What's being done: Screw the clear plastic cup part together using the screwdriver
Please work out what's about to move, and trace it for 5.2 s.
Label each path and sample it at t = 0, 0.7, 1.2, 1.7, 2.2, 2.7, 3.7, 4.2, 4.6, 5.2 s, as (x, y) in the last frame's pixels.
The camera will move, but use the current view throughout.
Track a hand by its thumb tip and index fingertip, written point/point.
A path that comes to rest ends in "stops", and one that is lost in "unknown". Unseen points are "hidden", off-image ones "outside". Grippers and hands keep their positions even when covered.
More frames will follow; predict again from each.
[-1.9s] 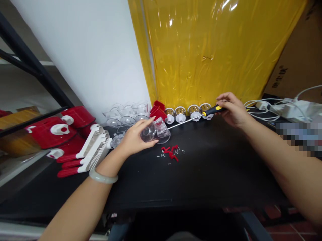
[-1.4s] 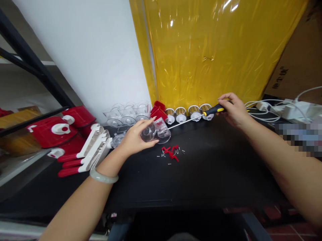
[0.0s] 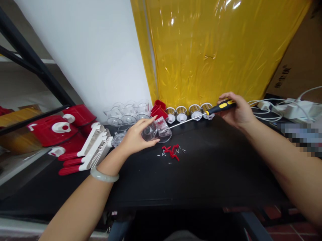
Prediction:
right hand: (226, 93)/(224, 99) (219, 97)/(220, 104) (220, 94)/(221, 103) (224, 90)/(220, 103) (225, 90)/(220, 104) (227, 93)/(222, 102) (223, 96)/(219, 102) (242, 85)/(224, 98) (222, 97)/(224, 100) (231, 89)/(222, 100)

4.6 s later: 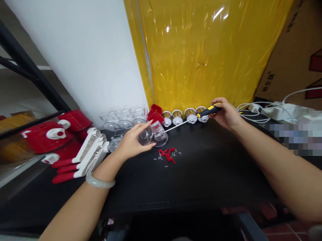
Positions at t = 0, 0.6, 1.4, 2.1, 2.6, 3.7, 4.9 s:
left hand: (153, 143)/(153, 121) (154, 143)/(153, 122) (153, 143)/(152, 121) (154, 144)/(153, 121) (154, 143)/(153, 122) (154, 144)/(154, 122) (156, 144)/(144, 129)
right hand: (214, 102)/(216, 104) (221, 94)/(214, 104) (217, 103)/(216, 102) (211, 101)/(214, 107) (212, 103)/(215, 105) (219, 99)/(216, 103) (212, 105)/(215, 104)

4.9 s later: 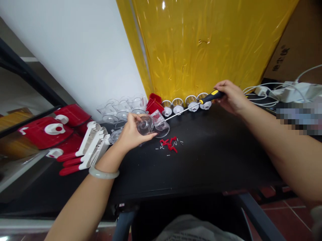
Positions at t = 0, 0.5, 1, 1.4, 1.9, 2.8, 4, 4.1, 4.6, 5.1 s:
left hand: (156, 134)/(143, 119) (154, 133)/(145, 130) (153, 131)/(150, 128) stops
right hand: (214, 89)/(217, 88) (214, 87)/(218, 91) (217, 79)/(214, 92) (222, 92)/(219, 86) (218, 90)/(218, 87) (214, 87)/(218, 88) (220, 77)/(217, 90) (214, 83)/(217, 90) (214, 87)/(218, 89) (214, 90)/(219, 87)

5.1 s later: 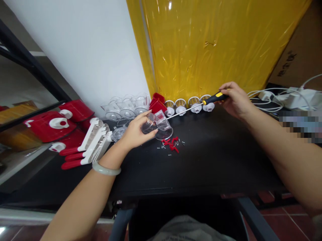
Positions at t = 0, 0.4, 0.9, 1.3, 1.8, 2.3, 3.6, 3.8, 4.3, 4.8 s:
right hand: (219, 92)/(223, 90) (219, 89)/(224, 90) (223, 91)/(225, 89) (220, 89)/(224, 89) (223, 91)/(225, 88) (223, 89)/(224, 89) (218, 89)/(222, 93) (222, 94)/(225, 88) (222, 93)/(223, 89) (224, 87)/(224, 90)

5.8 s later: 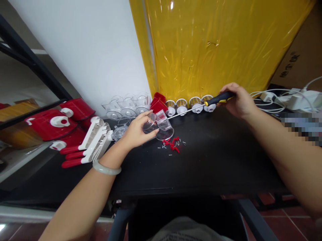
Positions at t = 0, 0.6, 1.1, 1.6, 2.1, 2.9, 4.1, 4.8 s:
right hand: (225, 86)/(224, 92) (224, 82)/(222, 94) (217, 88)/(221, 96) (217, 90)/(219, 98) (213, 94)/(215, 103) (219, 91)/(220, 98) (224, 89)/(223, 97) (222, 93)/(224, 95)

